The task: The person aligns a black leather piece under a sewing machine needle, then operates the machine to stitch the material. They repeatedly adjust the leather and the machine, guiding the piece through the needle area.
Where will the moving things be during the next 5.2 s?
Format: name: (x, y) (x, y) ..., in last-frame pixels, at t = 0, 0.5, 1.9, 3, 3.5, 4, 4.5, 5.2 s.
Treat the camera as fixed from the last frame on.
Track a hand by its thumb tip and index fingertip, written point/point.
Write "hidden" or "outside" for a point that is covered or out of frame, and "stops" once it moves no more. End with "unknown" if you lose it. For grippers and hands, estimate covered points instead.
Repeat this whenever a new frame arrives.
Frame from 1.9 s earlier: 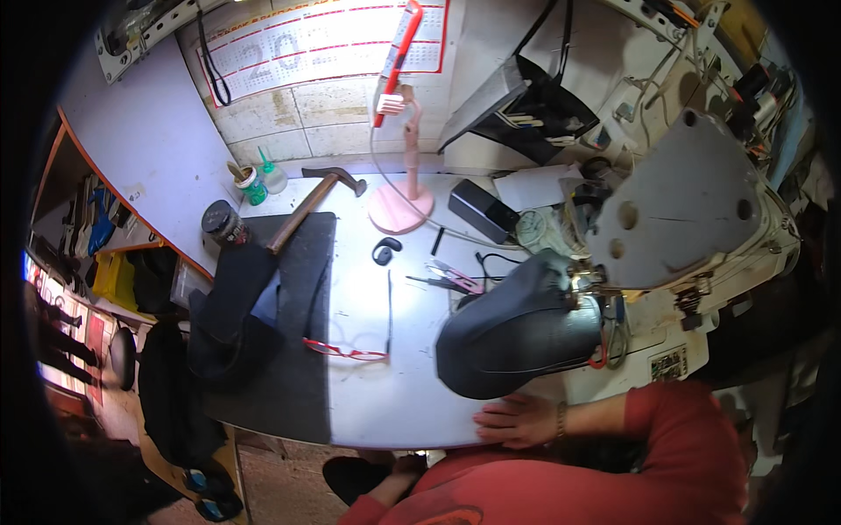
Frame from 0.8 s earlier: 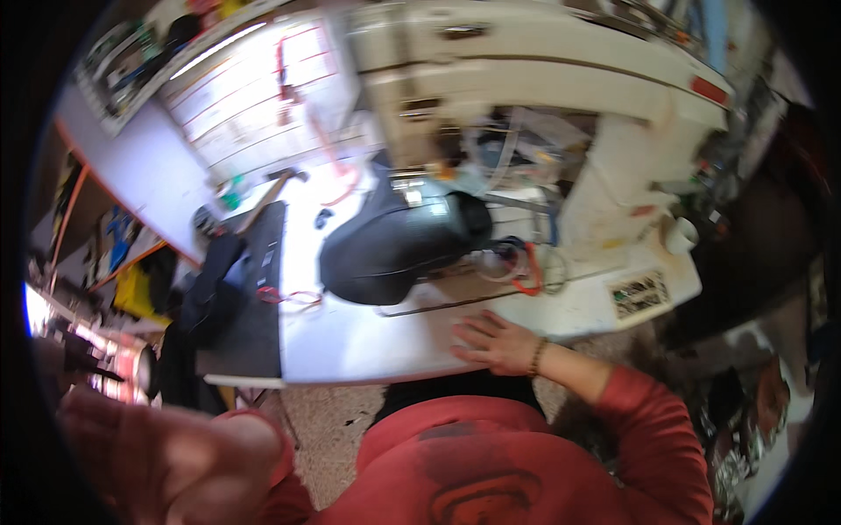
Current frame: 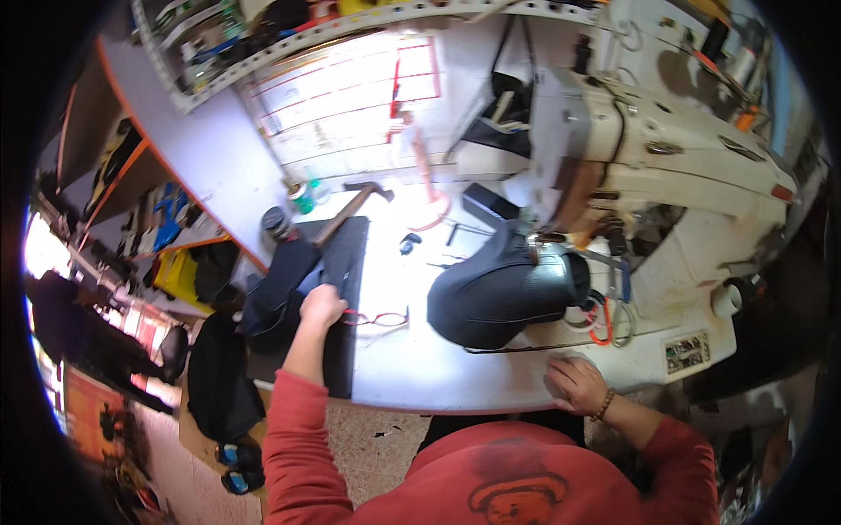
black looped band: (594, 298) (590, 298) (489, 319) (471, 372) (477, 351) hidden hidden hidden
left hand: (340, 304)/(333, 302) (337, 300)/(330, 301) (504, 361)/(468, 276) (500, 374)/(515, 348) (476, 365)/(493, 321) (442, 367)/(436, 304) (468, 350)/(462, 302) (408, 423)/(401, 383)
right hand: (554, 400)/(552, 372) (596, 303)/(598, 291) (496, 375)/(501, 346) (497, 362)/(485, 360) (518, 322)/(510, 290) (499, 366)/(489, 345) (509, 365)/(505, 349) (499, 380)/(494, 367)

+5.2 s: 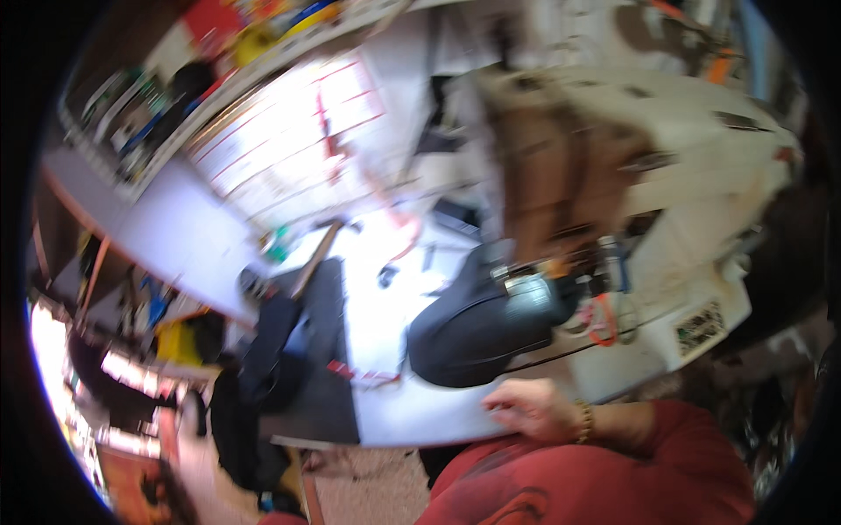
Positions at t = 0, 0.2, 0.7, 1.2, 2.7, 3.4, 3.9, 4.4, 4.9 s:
left hand: (411, 474)/(396, 437) (395, 513)/(374, 484) outside outside (554, 425)/(561, 402) (633, 390)/(644, 365) (499, 439)/(502, 433) outside unknown
right hand: (496, 416)/(488, 404) (486, 420)/(477, 409) (434, 455)/(419, 453) (400, 471)/(388, 470) (594, 436)/(591, 430) (607, 434)/(604, 430) (585, 425)/(582, 421) (551, 426)/(549, 423) (529, 424)/(528, 420)

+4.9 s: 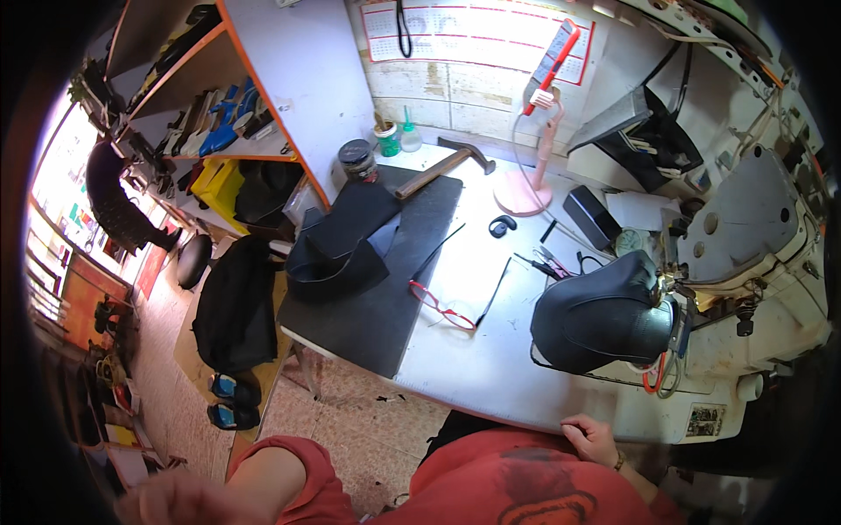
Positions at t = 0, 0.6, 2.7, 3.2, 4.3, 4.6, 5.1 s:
red-framed eyeglasses: (440, 308) (440, 308) (440, 308) (408, 339) (675, 475) hidden hidden
right hand: (564, 430)/(563, 425) (594, 413)/(592, 409) (625, 402)/(620, 397) (624, 409)/(621, 400) (720, 480)/(739, 454) unknown

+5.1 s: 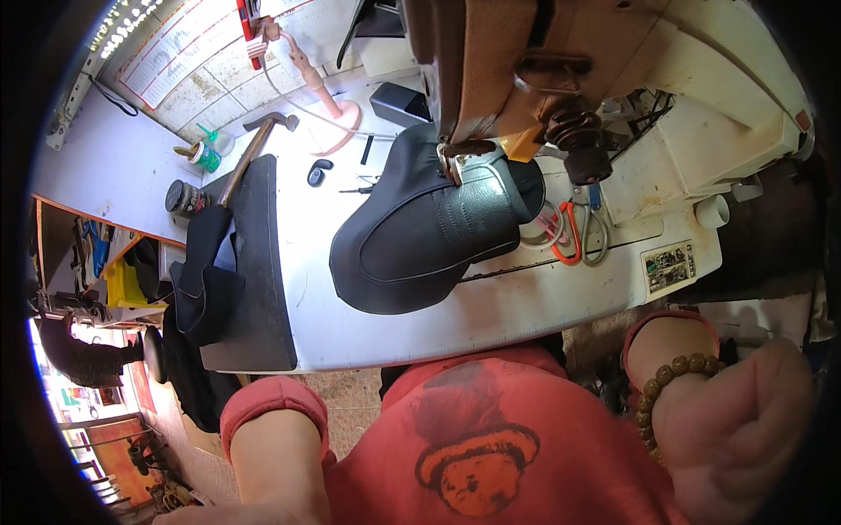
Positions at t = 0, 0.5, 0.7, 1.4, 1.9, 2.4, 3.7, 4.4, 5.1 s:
black leather shoe upper: (418, 234) (418, 234) (418, 234) (431, 248) (429, 250) (436, 248) (434, 247) stops

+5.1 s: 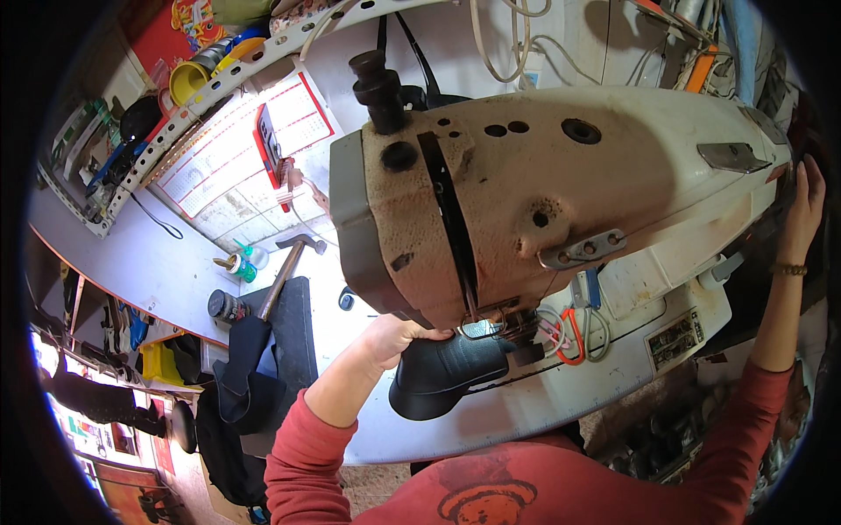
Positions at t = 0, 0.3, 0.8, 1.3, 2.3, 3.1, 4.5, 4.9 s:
right hand: (802, 168)/(808, 156) (775, 118)/(766, 112) (780, 201)/(773, 191) (793, 161)/(792, 152) (790, 187)/(780, 180) (709, 287)/(723, 263) (694, 288)/(716, 270) (700, 289)/(722, 269)

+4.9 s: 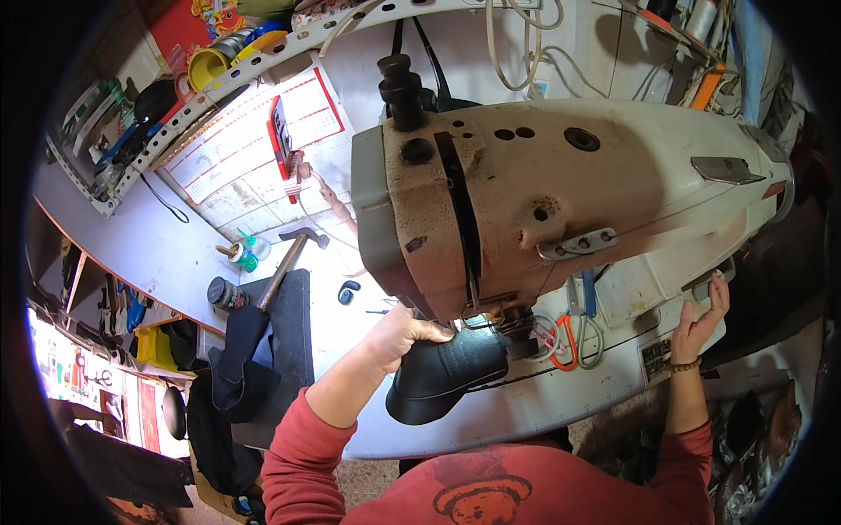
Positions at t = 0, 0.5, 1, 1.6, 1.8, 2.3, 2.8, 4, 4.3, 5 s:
black leather shoe upper: (443, 370) (459, 351) (455, 361) (447, 369) (448, 367) (462, 338) (447, 357) (445, 367) stops
sewing machine handwheel: (784, 199) hidden hidden (785, 197) (784, 200) (789, 182) (798, 220) (784, 190) (783, 194) (782, 182)
left hand: (447, 337)/(458, 311) (466, 322)/(470, 314) (461, 333)/(470, 325) (449, 335)/(459, 310) (451, 334)/(457, 315) (427, 329)/(434, 294) (425, 328)/(435, 291) (444, 337)/(457, 309) stops

